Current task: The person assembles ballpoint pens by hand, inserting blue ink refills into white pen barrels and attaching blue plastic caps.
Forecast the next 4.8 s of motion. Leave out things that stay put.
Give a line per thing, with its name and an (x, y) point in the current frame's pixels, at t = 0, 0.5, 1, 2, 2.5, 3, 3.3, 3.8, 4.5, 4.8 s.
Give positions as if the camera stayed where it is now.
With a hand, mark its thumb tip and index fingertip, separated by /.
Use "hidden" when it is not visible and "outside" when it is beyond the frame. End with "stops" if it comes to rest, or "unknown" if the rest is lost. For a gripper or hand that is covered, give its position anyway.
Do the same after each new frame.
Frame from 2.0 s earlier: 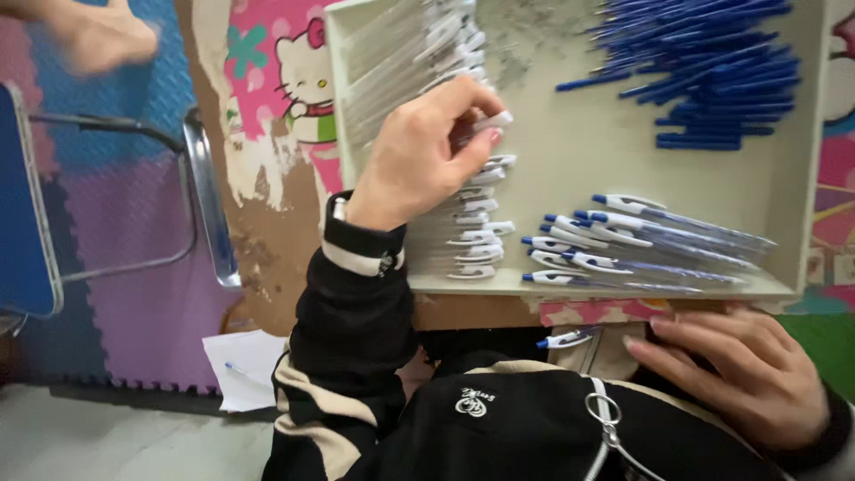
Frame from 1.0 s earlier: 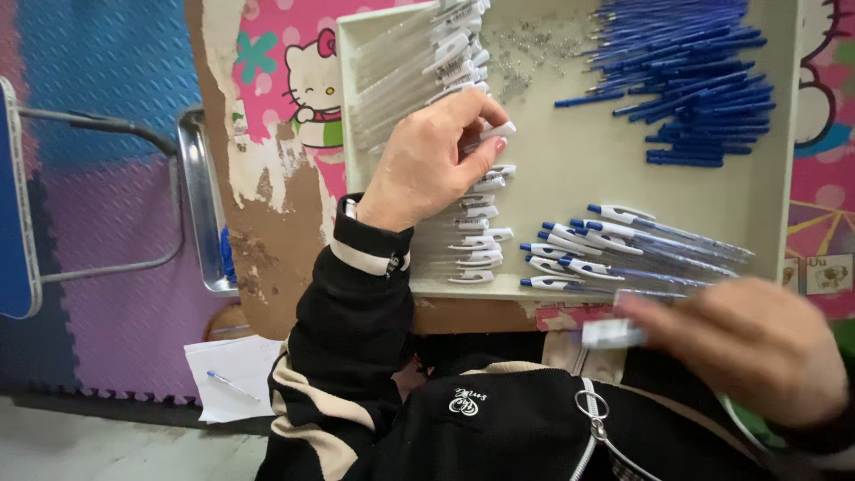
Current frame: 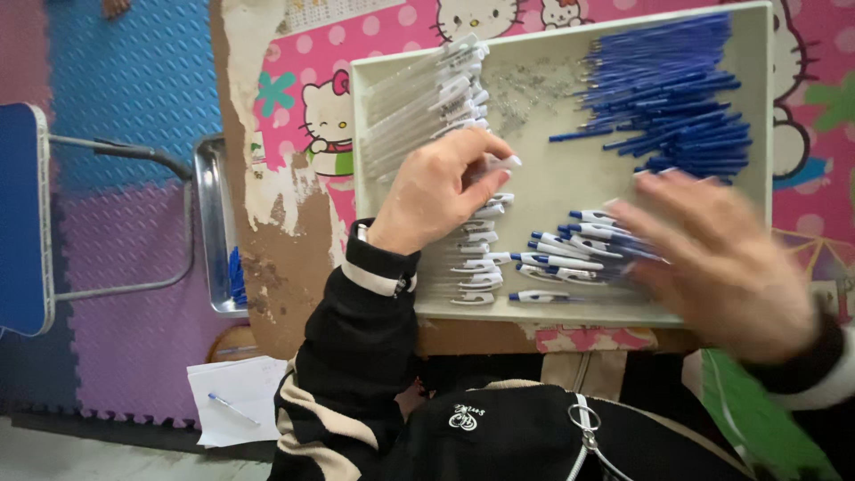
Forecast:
clear pen barrel with white clip: (484, 170) (492, 155) (489, 140) (513, 158) (525, 162) (510, 150) (517, 150) stops
left hand: (504, 173)/(506, 161) (491, 161)/(517, 130) (493, 146)/(507, 110) (516, 161)/(534, 125) (529, 171)/(548, 136) (509, 148)/(534, 124) (515, 154)/(538, 124) stops
right hand: (632, 276)/(619, 211) (628, 72)/(634, 70) (572, 144)/(547, 122) (578, 142)/(564, 135) (583, 143)/(584, 134) (702, 86)/(695, 69) (648, 112)/(657, 92) (659, 73)/(661, 57) (639, 85)/(651, 82) (642, 96)/(638, 91)

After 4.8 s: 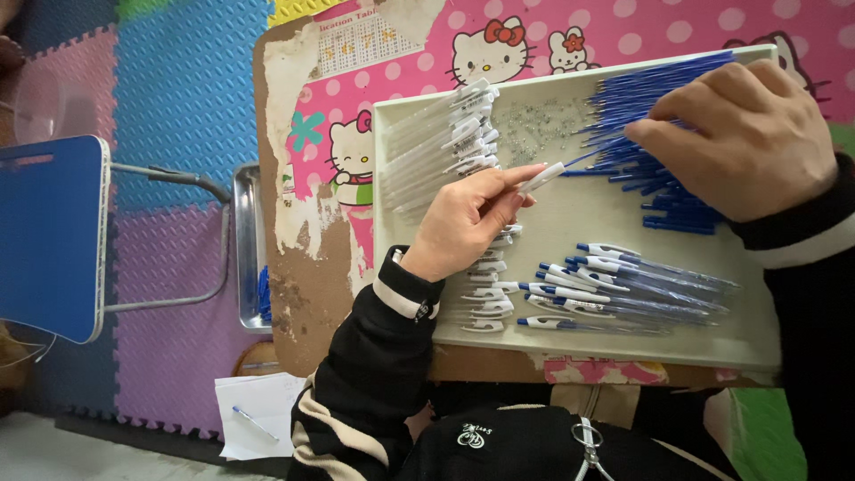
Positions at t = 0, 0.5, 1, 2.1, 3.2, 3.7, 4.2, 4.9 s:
clear pen barrel with white clip: (521, 190) (534, 196) (532, 193) (527, 190) (530, 194) (531, 194) (532, 196) (538, 201)
thin blue ink refill: (612, 144) (578, 174) hidden hidden hidden hidden hidden hidden
left hand: (520, 196)/(541, 166) (533, 206)/(553, 175) (528, 202)/(550, 173) (522, 194)/(543, 168) (522, 199)/(546, 176) (523, 200)/(549, 176) (531, 208)/(551, 178) (535, 213)/(554, 184)
right hand: (645, 137)/(639, 132) (609, 160)/(594, 164) (638, 169)/(618, 154) (717, 189)/(710, 166) (624, 184)/(613, 176) (614, 187)/(600, 175) (613, 180)/(599, 168) (620, 161)/(636, 145)

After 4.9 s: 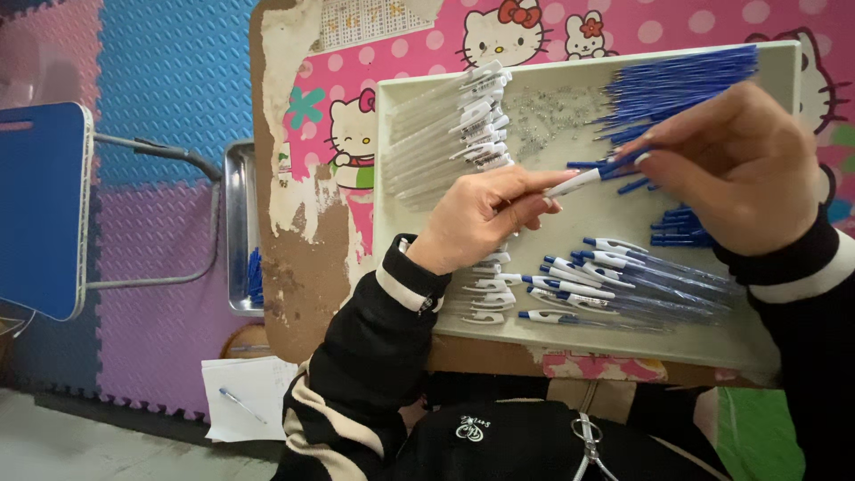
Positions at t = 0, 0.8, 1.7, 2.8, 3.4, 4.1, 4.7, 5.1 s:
clear pen barrel with white clip: (552, 191) (551, 191) (585, 172) (643, 267) (658, 272) stops
blue plastic pen cap: (620, 164) (601, 174) (639, 147) (585, 247) stops
left hand: (548, 204)/(570, 174) (545, 204)/(567, 173) (549, 205)/(570, 180) (548, 203)/(568, 190) (530, 187)/(541, 173) (502, 195)/(499, 177) (500, 193)/(498, 182) (503, 198)/(499, 185)
right hand: (641, 153)/(660, 136) (611, 170)/(616, 165) (644, 150)/(646, 132) (659, 278)/(610, 248) (676, 209)/(664, 190) (586, 141)/(589, 135) (678, 260)/(683, 260) (691, 198)/(708, 199)

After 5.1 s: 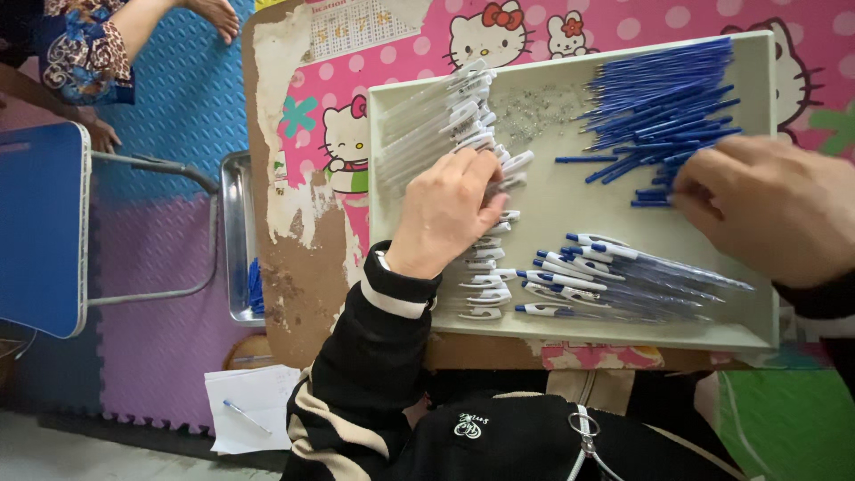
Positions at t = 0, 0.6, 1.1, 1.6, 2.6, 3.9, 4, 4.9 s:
clear pen barrel with white clip: (497, 172) (500, 178) (508, 168) (515, 171) stops
thin blue ink refill: hidden hidden hidden hidden hidden hidden (652, 122) (617, 133)
left hand: (496, 195)/(491, 182) (505, 185)/(502, 176) (513, 174)/(517, 157) (522, 178)/(533, 146) (526, 180)/(533, 144) (535, 182)/(543, 155) (535, 183)/(542, 156) (530, 178)/(537, 151)
right hand: (678, 186)/(694, 186) (585, 124)/(580, 128) (583, 131)/(582, 134) (575, 141)/(575, 135) (599, 182)/(556, 125) (673, 118)/(680, 109) (669, 112)/(678, 107) (649, 113)/(658, 108)

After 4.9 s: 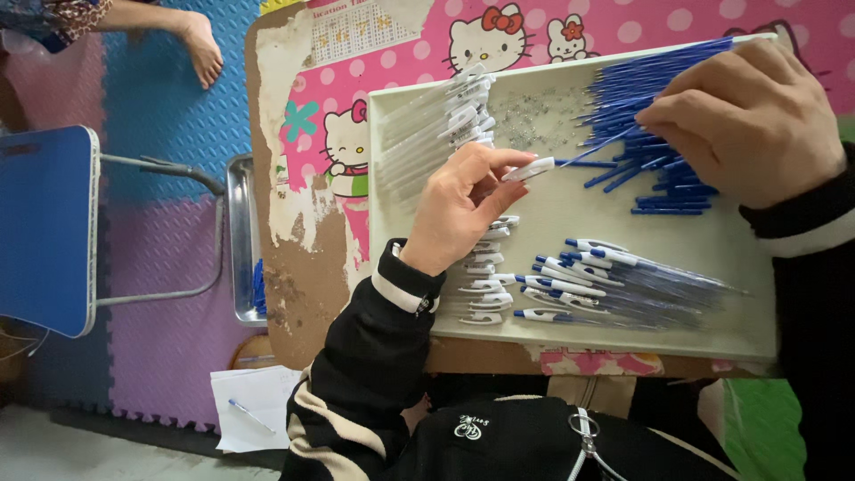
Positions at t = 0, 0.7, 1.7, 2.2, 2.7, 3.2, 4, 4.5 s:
clear pen barrel with white clip: (509, 178) (511, 179) (522, 184) (515, 176) (508, 174) (511, 180) (514, 185) (524, 189)
thin blue ink refill: (615, 139) (612, 139) (582, 171) hidden hidden hidden hidden hidden
blue plastic pen cap: (586, 163) (586, 163) (586, 163) (586, 163) (595, 160) (583, 164) (580, 160) (570, 173)
left hand: (525, 186)/(531, 159) (525, 186)/(533, 161) (532, 190)/(543, 165) (529, 188)/(533, 158) (524, 181)/(527, 156) (527, 186)/(534, 162) (533, 194)/(541, 169) (538, 198)/(545, 172)
right hand: (648, 119)/(656, 113) (639, 122)/(648, 119) (598, 171)/(611, 161) (586, 157)/(592, 154) (597, 160)/(601, 159) (595, 161)/(592, 158) (596, 160)/(606, 151) (579, 174)/(582, 168)

